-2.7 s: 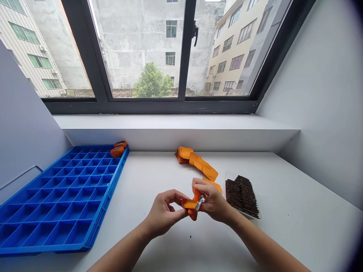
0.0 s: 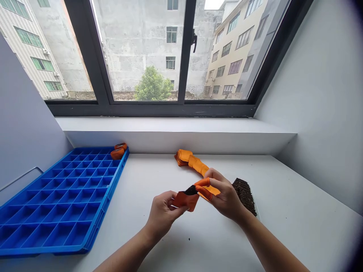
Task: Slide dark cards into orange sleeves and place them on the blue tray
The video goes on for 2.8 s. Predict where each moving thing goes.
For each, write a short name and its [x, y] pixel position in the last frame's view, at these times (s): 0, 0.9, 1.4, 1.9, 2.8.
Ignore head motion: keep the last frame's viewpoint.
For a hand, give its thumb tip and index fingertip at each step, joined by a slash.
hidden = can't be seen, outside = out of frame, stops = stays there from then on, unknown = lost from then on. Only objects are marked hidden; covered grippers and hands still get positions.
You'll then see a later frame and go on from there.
dark card: [192, 190] [184, 194] [183, 195] hidden hidden
left hand: [189, 205]/[185, 204] [188, 203]/[183, 205] [186, 201]/[181, 206] [187, 202]/[179, 208] [181, 199]/[185, 200]
right hand: [198, 187]/[195, 187] [188, 199]/[189, 196] [187, 199]/[188, 199] [186, 198]/[188, 198] [186, 196]/[189, 200]

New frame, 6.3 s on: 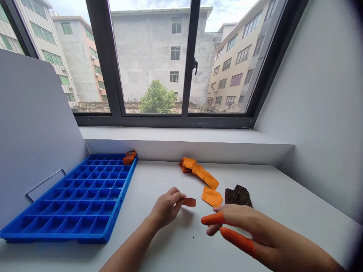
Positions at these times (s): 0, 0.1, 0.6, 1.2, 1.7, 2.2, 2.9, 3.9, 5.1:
orange sleeve: [189, 202] [180, 191] [128, 158] [131, 158] stops
orange sleeve: [212, 197] [212, 197] [212, 197] [212, 197] [212, 197] [211, 194] [204, 188] [188, 193] [189, 208]
left hand: [181, 200]/[187, 198] [172, 190]/[177, 191] [125, 157]/[126, 157] [128, 159]/[129, 159] [127, 161]/[127, 157] [127, 161]/[126, 157] [166, 177]/[165, 169] [184, 198]/[183, 204] [186, 215]/[191, 204]

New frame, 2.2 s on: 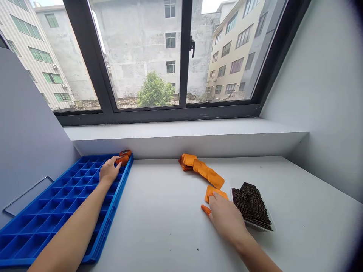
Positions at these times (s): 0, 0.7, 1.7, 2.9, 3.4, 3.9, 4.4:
orange sleeve: [216, 195] [208, 192] [188, 203] [190, 221] [184, 214] [183, 207] [184, 209]
left hand: [120, 162]/[119, 158] [162, 182]/[160, 172] [184, 207]/[183, 212] [187, 227]/[192, 213] [182, 211]/[185, 209] [182, 206]/[184, 205] [184, 209]/[185, 205]
right hand: [207, 204]/[210, 206] [211, 188]/[209, 192] [187, 211]/[184, 206] [186, 216]/[195, 220] [214, 192]/[213, 186] [235, 190]/[238, 192] [236, 177]/[233, 177]

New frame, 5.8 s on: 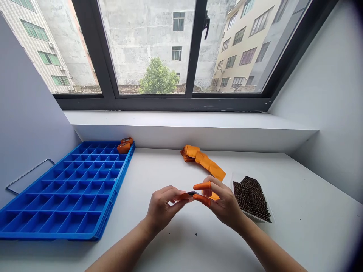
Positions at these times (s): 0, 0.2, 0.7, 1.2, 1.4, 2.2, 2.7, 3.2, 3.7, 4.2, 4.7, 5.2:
orange sleeve: [187, 197] [184, 196] [185, 198] [187, 198] [188, 201] [123, 148] stops
left hand: [189, 201]/[190, 198] [189, 200]/[188, 199] [190, 202]/[186, 201] [187, 207]/[190, 196] [187, 206]/[190, 200] [120, 147]/[119, 147] [122, 145]/[122, 144] [124, 149]/[124, 149] [123, 150]/[118, 148] [133, 141]/[131, 141] [218, 201]/[219, 184] [208, 196]/[210, 196]
right hand: [196, 195]/[193, 189] [195, 197]/[195, 194] [194, 197]/[196, 193] [194, 197]/[190, 197] [191, 199]/[189, 199] [195, 197]/[192, 186] [195, 199]/[191, 189] [193, 201]/[189, 190] [212, 183]/[211, 176] [246, 167]/[237, 168] [253, 164]/[241, 162] [252, 167]/[243, 168]

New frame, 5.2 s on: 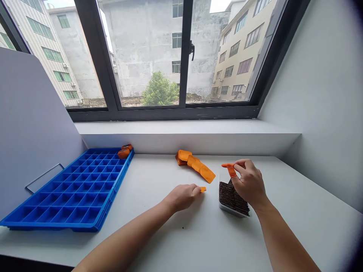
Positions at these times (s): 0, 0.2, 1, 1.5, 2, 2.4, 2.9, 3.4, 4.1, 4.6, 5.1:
orange sleeve: [202, 189] [188, 190] [181, 188] [183, 195] [187, 199] [182, 190] [185, 192] [184, 192] [184, 191] [185, 192] [178, 192]
dark card: hidden hidden hidden hidden hidden hidden hidden [225, 180] [194, 184] [189, 189] [184, 191]
left hand: [196, 195]/[199, 195] [185, 192]/[189, 191] [176, 187]/[181, 190] [183, 203]/[185, 191] [182, 200]/[185, 200] [176, 190]/[181, 189] [177, 192]/[182, 186] [178, 192]/[182, 186] [178, 193]/[182, 187] [178, 194]/[181, 188] [179, 195]/[182, 192]
right hand: [230, 167]/[225, 168] [217, 172]/[211, 173] [184, 193]/[182, 187] [182, 195]/[189, 198] [182, 198]/[194, 202] [216, 177]/[216, 176] [226, 182]/[226, 183] [226, 176]/[229, 180] [201, 180]/[198, 182] [198, 184]/[194, 184] [190, 189]/[186, 186]

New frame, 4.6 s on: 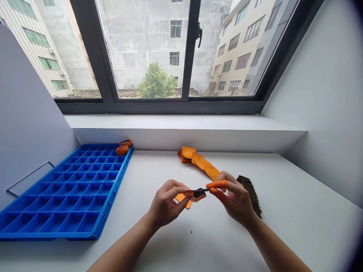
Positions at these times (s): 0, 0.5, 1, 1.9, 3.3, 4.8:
orange sleeve: [196, 196] [189, 196] [188, 193] [190, 197] [124, 149] [123, 150]
left hand: [187, 197]/[192, 191] [190, 199]/[193, 195] [190, 197]/[189, 197] [184, 195]/[189, 196] [122, 150]/[123, 150] [121, 150]/[120, 151]
right hand: [211, 187]/[207, 187] [201, 192]/[198, 189] [199, 193]/[197, 187] [195, 195]/[195, 194] [200, 193]/[195, 184] [190, 200]/[187, 189]

